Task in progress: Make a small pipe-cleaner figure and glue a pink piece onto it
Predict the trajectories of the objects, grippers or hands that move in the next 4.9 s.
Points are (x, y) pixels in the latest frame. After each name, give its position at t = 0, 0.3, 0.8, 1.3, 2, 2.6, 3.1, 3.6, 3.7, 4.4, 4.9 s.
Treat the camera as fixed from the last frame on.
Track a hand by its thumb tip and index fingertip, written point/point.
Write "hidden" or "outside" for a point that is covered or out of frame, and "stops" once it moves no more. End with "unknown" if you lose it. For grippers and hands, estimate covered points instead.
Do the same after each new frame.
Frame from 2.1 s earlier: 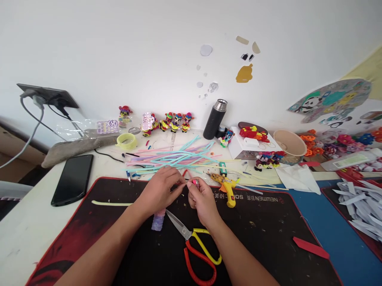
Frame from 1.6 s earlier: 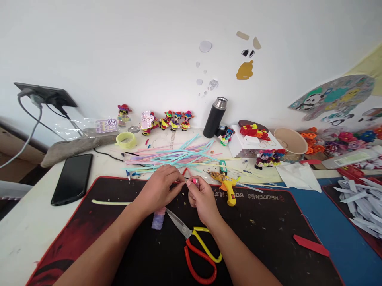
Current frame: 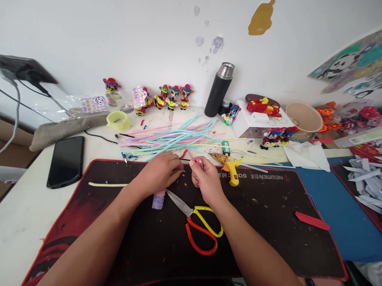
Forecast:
pale yellow pipe cleaner: (122, 185) (122, 185) (122, 185) (122, 186) (119, 186) (120, 186) (121, 185) (121, 186) (121, 187) (124, 186) (117, 190)

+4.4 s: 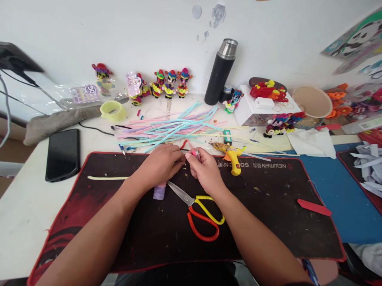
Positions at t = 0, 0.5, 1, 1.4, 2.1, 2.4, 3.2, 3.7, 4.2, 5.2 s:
pale yellow pipe cleaner: (122, 178) (115, 182) (120, 181) (122, 181) (122, 181) (121, 181) (122, 181) (120, 181) (119, 181) (116, 181)

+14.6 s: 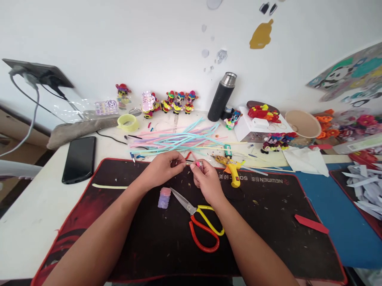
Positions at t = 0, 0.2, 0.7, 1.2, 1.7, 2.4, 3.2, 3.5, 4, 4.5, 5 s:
pink lighter: (199, 164) (199, 165) (206, 169) (210, 160) (209, 162) (209, 168) stops
yellow hot glue gun: (232, 167) (232, 167) (232, 167) (232, 167) (232, 167) (232, 167) (232, 170) (237, 168) (238, 177) (238, 178) (237, 175)
scissors with red and yellow handles: (195, 215) (195, 215) (195, 215) (195, 215) (195, 215) (195, 215) (195, 215) (195, 215) (195, 215) (191, 204) (249, 229)
left hand: (186, 164)/(184, 167) (184, 162)/(182, 164) (177, 157)/(177, 160) (179, 158)/(178, 160) (181, 161)/(179, 164) (179, 161)/(177, 164) (179, 162)/(177, 164) (179, 162)/(177, 165) (174, 165)/(171, 169) (210, 243)/(213, 248) (250, 245)/(251, 244)
right hand: (190, 164)/(193, 168) (191, 166)/(193, 170) (197, 171)/(198, 177) (208, 162)/(208, 161) (208, 167)/(211, 168) (211, 169)/(211, 168) (229, 172)/(237, 179) (233, 167)/(237, 176) (242, 178)/(234, 188) (234, 179)/(231, 192) (230, 177)/(231, 187)

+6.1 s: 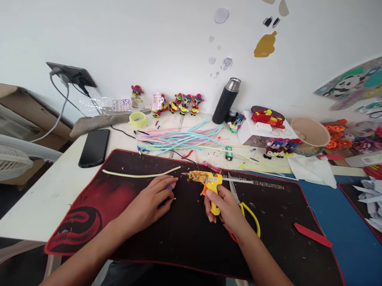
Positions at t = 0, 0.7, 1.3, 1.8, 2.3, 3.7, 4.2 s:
yellow hot glue gun: (209, 181) (216, 174) (219, 173) (223, 180) (220, 176) stops
pale yellow pipe cleaner: (142, 176) (133, 177) (137, 177) (129, 177) (128, 179) hidden hidden
left hand: (171, 197)/(172, 201) (166, 172)/(168, 175) (172, 174)/(171, 178) (180, 168)/(177, 170) (185, 165)/(186, 167) unknown
right hand: (206, 189)/(208, 196) (212, 183)/(211, 193) (217, 181)/(216, 192) (216, 187)/(215, 194) (214, 184)/(214, 192) (213, 183)/(209, 187) (212, 185)/(209, 187)

